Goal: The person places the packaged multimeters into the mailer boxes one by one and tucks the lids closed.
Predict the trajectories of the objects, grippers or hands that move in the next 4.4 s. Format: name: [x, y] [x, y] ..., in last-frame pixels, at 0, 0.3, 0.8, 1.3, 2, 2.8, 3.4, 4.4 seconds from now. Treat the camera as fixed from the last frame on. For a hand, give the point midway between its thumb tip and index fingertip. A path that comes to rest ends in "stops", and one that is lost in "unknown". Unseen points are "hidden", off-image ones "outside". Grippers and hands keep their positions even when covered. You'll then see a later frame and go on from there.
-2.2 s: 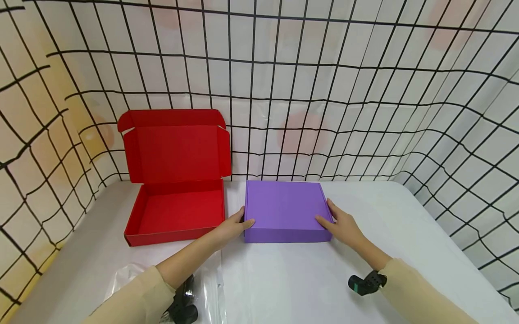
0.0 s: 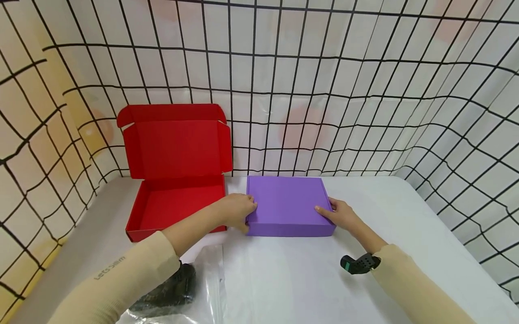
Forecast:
left hand: [255, 220] [254, 220] [254, 220] [253, 220] [254, 219] [255, 219] [257, 208] [218, 221]

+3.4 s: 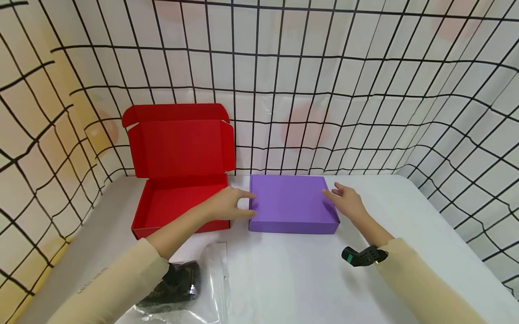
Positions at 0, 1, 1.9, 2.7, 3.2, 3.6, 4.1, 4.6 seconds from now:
left hand: [260, 207] [222, 219] [196, 259] [187, 280] [184, 284] [183, 286] [182, 285] [183, 282]
right hand: [332, 187] [247, 189] [230, 204] stops

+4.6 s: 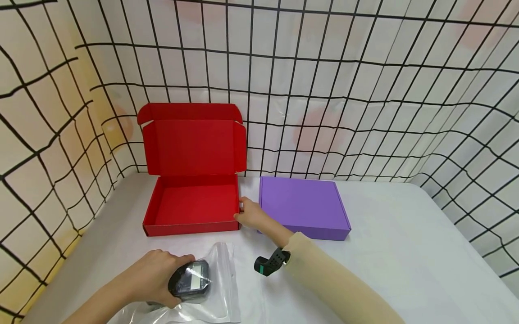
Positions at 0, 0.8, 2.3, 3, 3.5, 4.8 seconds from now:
black multimeter in clear plastic bag: [182, 282] [182, 284] [181, 209] [187, 187] [188, 186] [201, 198]
left hand: [192, 281] [193, 283] [189, 209] [194, 187] [197, 186] [211, 198]

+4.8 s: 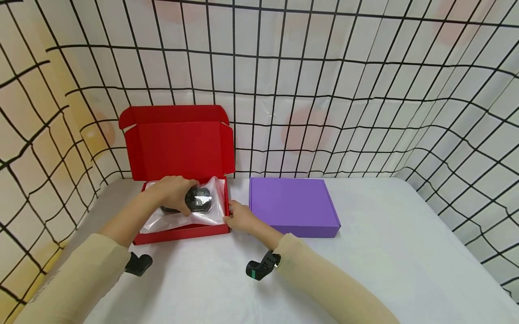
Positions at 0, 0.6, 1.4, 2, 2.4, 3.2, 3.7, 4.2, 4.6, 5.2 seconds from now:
red mailer box: [180, 175] [180, 175] [180, 175] [180, 175] [180, 175] [174, 178] [177, 177] [176, 178] [173, 180] [172, 189]
left hand: [200, 201] [199, 204] [197, 206] [181, 191] [163, 177] [135, 155] [141, 153] [143, 154] [135, 157] [127, 168]
right hand: [230, 211] [230, 211] [230, 211] [230, 211] [228, 214] [236, 166] [231, 159] [229, 161] [231, 166] [231, 175]

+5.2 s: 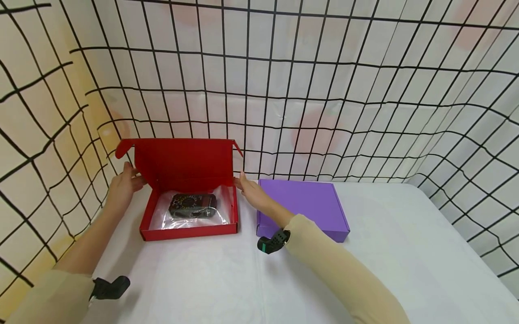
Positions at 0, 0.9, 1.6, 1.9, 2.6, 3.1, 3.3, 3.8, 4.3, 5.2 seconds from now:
red mailer box: [188, 189] [187, 199] [188, 206] [189, 207] [190, 209] stops
left hand: [141, 166] [140, 176] [145, 188] unknown
right hand: [240, 176] [243, 180] [240, 189] [237, 196] [236, 206] [236, 209] [236, 209] [235, 211] [234, 223] [238, 230]

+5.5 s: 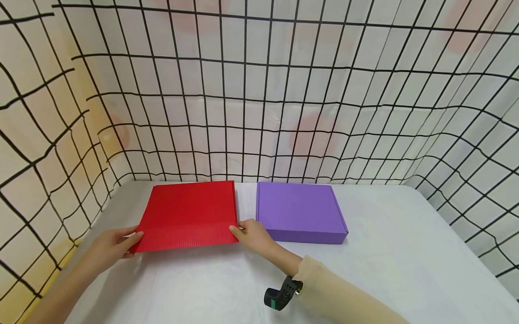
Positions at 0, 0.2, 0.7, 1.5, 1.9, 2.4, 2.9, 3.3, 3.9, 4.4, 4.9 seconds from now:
left hand: [145, 232] [146, 233] [148, 234] [147, 238] [147, 239] [148, 241] [149, 234] [151, 223] stops

